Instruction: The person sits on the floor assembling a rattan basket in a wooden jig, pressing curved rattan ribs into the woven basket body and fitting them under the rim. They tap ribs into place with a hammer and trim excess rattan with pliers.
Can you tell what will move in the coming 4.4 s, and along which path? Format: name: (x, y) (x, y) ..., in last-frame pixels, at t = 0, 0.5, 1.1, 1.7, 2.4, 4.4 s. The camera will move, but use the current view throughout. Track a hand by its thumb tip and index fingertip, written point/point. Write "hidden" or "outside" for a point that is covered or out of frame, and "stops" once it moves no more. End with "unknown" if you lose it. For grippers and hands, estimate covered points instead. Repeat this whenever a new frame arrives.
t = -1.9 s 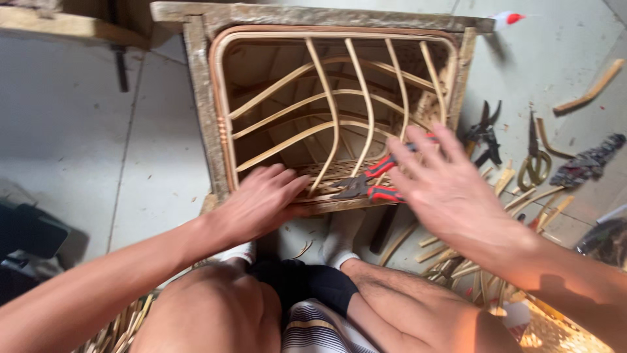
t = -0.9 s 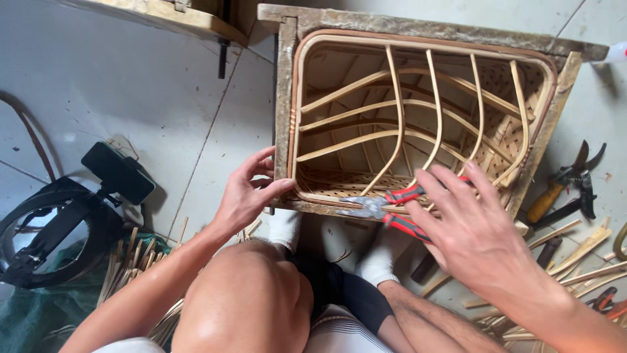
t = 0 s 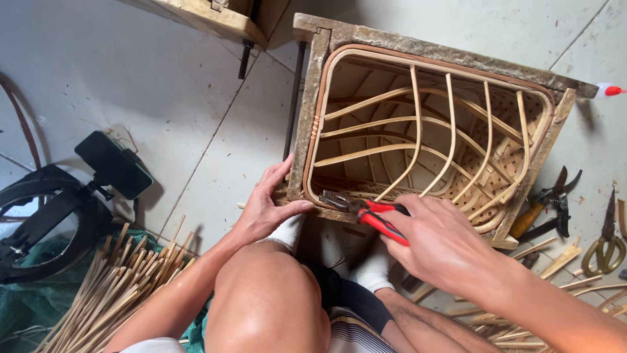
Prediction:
rattan basket in wooden jig: (426, 137) (431, 133) (432, 136) (408, 150) (376, 142) (404, 149)
red-handled pliers: (364, 211) (352, 201) (347, 205) (597, 265) (418, 284) (418, 284)
left hand: (310, 207)/(294, 153) (318, 205)/(298, 152) (317, 205)/(299, 154) (314, 230)/(325, 198) (270, 227)/(298, 214) (300, 217)/(306, 198)
right hand: (390, 246)/(382, 215) (379, 228)/(368, 202) (380, 230)/(377, 213) (551, 276)/(551, 283) (455, 285)/(462, 288) outside

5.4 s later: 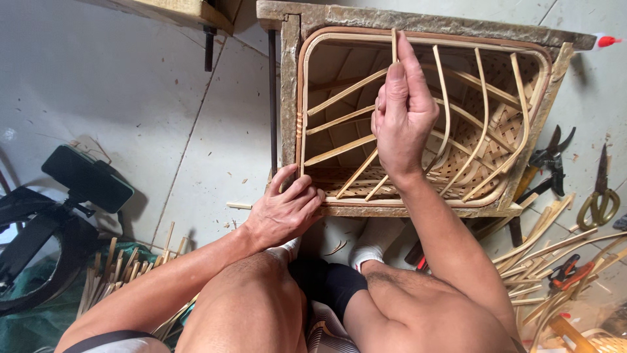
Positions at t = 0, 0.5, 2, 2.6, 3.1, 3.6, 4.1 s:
rattan basket in wooden jig: (421, 118) (420, 128) (420, 128) (374, 129) stops
red-handled pliers: (421, 260) (421, 260) (421, 260) (421, 260) (421, 251) (429, 252) (584, 209)
curved rattan rib strip: (377, 152) (365, 149) (386, 136) stops
left hand: (317, 213)/(319, 192) (314, 95)/(321, 66) (422, 9)/outside (423, 0)/(374, 28) (436, 8)/(397, 30) (495, 58)/(495, 46) outside/(457, 20)
right hand: (393, 73)/(401, 42) (360, 68)/(367, 35) (527, 232)/(546, 219) (497, 163)/(499, 151) (408, 261)/(435, 253) (424, 254)/(423, 262) (562, 233)/(545, 206)

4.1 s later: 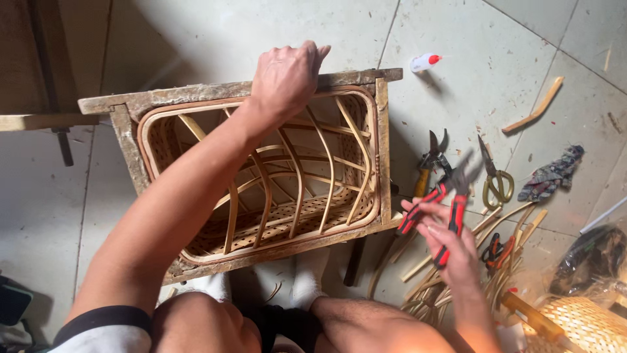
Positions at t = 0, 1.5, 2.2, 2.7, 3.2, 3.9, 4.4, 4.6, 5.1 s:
rattan basket in wooden jig: (263, 172) (262, 175) (262, 175) (264, 167) (267, 164) (282, 158) (284, 151) (287, 145) (277, 154)
red-handled pliers: (446, 201) (464, 192) (397, 250) stops
ball-peen hammer: (357, 255) (357, 255) (357, 258) (419, 252) (369, 265) (279, 273) (161, 245) (139, 212) (301, 133)
left hand: (323, 44)/(305, 69) (282, 157)/(285, 136) (194, 275)/(223, 253) (201, 274)/(232, 252) (211, 274)/(233, 248) (127, 223)/(136, 202) (131, 222)/(151, 201) (143, 221)/(159, 200) (193, 218)/(140, 173)
right hand: (436, 226)/(422, 204) (461, 211)/(444, 207) (352, 240)/(368, 231) (406, 255)/(407, 254) (371, 264)/(371, 249) (296, 276)/(285, 249) (204, 238)/(198, 215) (202, 200)/(198, 187) (318, 137)/(333, 127)

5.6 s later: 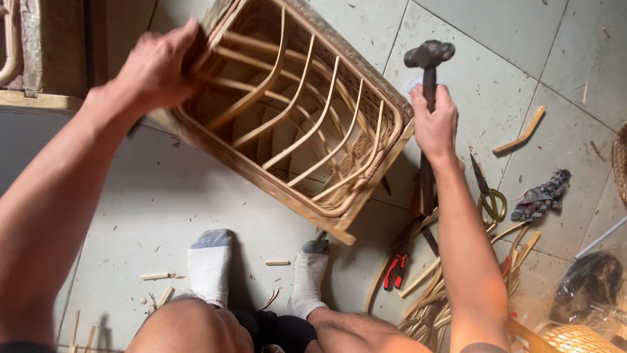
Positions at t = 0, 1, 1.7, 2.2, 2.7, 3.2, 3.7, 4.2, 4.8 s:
rattan basket in wooden jig: (289, 108) (299, 118) (305, 122) (306, 118) (302, 126) (304, 125) (297, 121) (305, 119) (299, 122)
ball-peen hammer: (429, 108) (401, 209) (405, 145) (419, 111) (405, 190) (407, 149) (421, 170) (422, 213) (412, 136)
curved rattan rib strip: (266, 83) (309, 71) (316, 70) stops
left hand: (192, 82)/(191, 18) (232, 90)/(217, 41) (239, 90)/(223, 52) (240, 89)/(222, 50) (239, 91)/(224, 53) (229, 123)/(214, 90) (271, 206)/(267, 183) (368, 177)/(362, 162) (373, 182)/(361, 167)
right hand: (417, 92)/(419, 96) (396, 202)/(393, 198) (395, 128)/(392, 132) (411, 92)/(403, 95) (402, 176)/(393, 181) (400, 134)/(393, 131) (421, 148)/(413, 155) (427, 201)/(417, 186) (400, 124)/(400, 108)

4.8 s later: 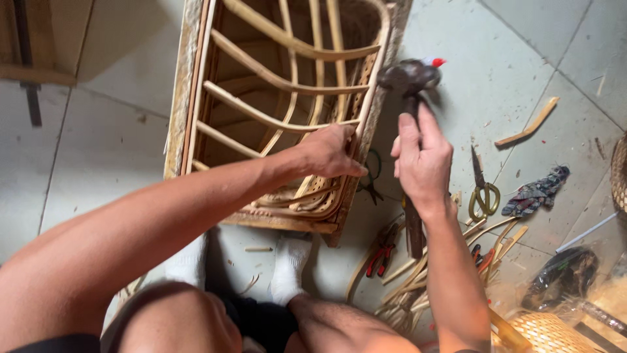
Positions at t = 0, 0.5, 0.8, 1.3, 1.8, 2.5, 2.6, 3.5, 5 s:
rattan basket in wooden jig: (284, 103) (298, 106) (287, 113) (283, 129) (286, 120) (294, 110) (300, 111) (294, 112) (291, 94)
ball-peen hammer: (411, 132) (420, 142) (378, 253) (363, 274) (353, 265) (299, 248) (293, 245) (332, 243) (267, 63)
left hand: (363, 177)/(351, 158) (349, 171)/(360, 157) (337, 160)/(357, 152) (225, 235)/(244, 220) (207, 224)/(242, 205) (196, 192)/(179, 159) (193, 187)/(182, 158) (212, 197)/(181, 151) (212, 187)/(180, 151)
right hand: (399, 118)/(401, 97) (416, 132)/(411, 118) (366, 248)/(363, 243) (349, 269)/(355, 256) (345, 265)/(350, 247) (305, 253)/(297, 225) (293, 250)/(283, 219) (329, 252)/(330, 228) (235, 28)/(239, 2)

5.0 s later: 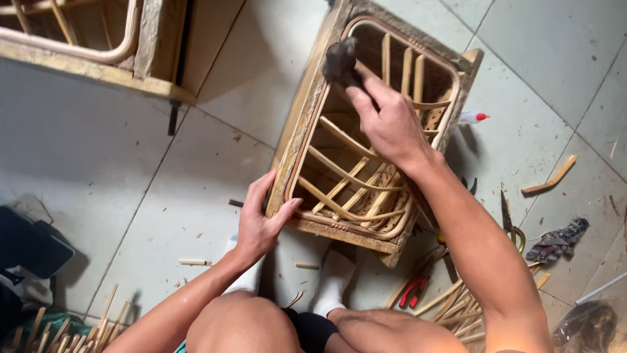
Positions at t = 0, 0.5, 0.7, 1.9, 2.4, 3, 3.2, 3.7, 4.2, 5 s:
rattan basket in wooden jig: (370, 132) (369, 138) (369, 139) (362, 140) (362, 136) (358, 135) (364, 134) (377, 141) (365, 144) (363, 146)
ball-peen hammer: (372, 108) (385, 68) (389, 70) (441, 80) (404, 67) (444, 248) (428, 234) (419, 248) (416, 254) (416, 254)
curved rattan rib strip: (359, 93) (359, 93) (359, 93) (359, 93) (359, 93) (359, 93) (359, 93) (359, 93) (353, 105) (303, 123)
left hand: (296, 202)/(274, 169) (301, 233)/(308, 207) (298, 234)/(306, 209) (289, 234)/(297, 209) (291, 233)/(300, 209) (290, 233)/(298, 210) (290, 230)/(298, 208) (281, 144)/(289, 121) (327, 40)/(331, 15) (250, 152)/(217, 155)
right hand: (357, 82)/(358, 64) (365, 42)/(365, 23) (369, 37)/(370, 52) (428, 50)/(416, 53) (392, 35)/(386, 49) (432, 241)/(429, 235) (421, 225)/(429, 219) (413, 246)/(420, 239) (367, 261)/(388, 247) (455, 139)/(458, 124)

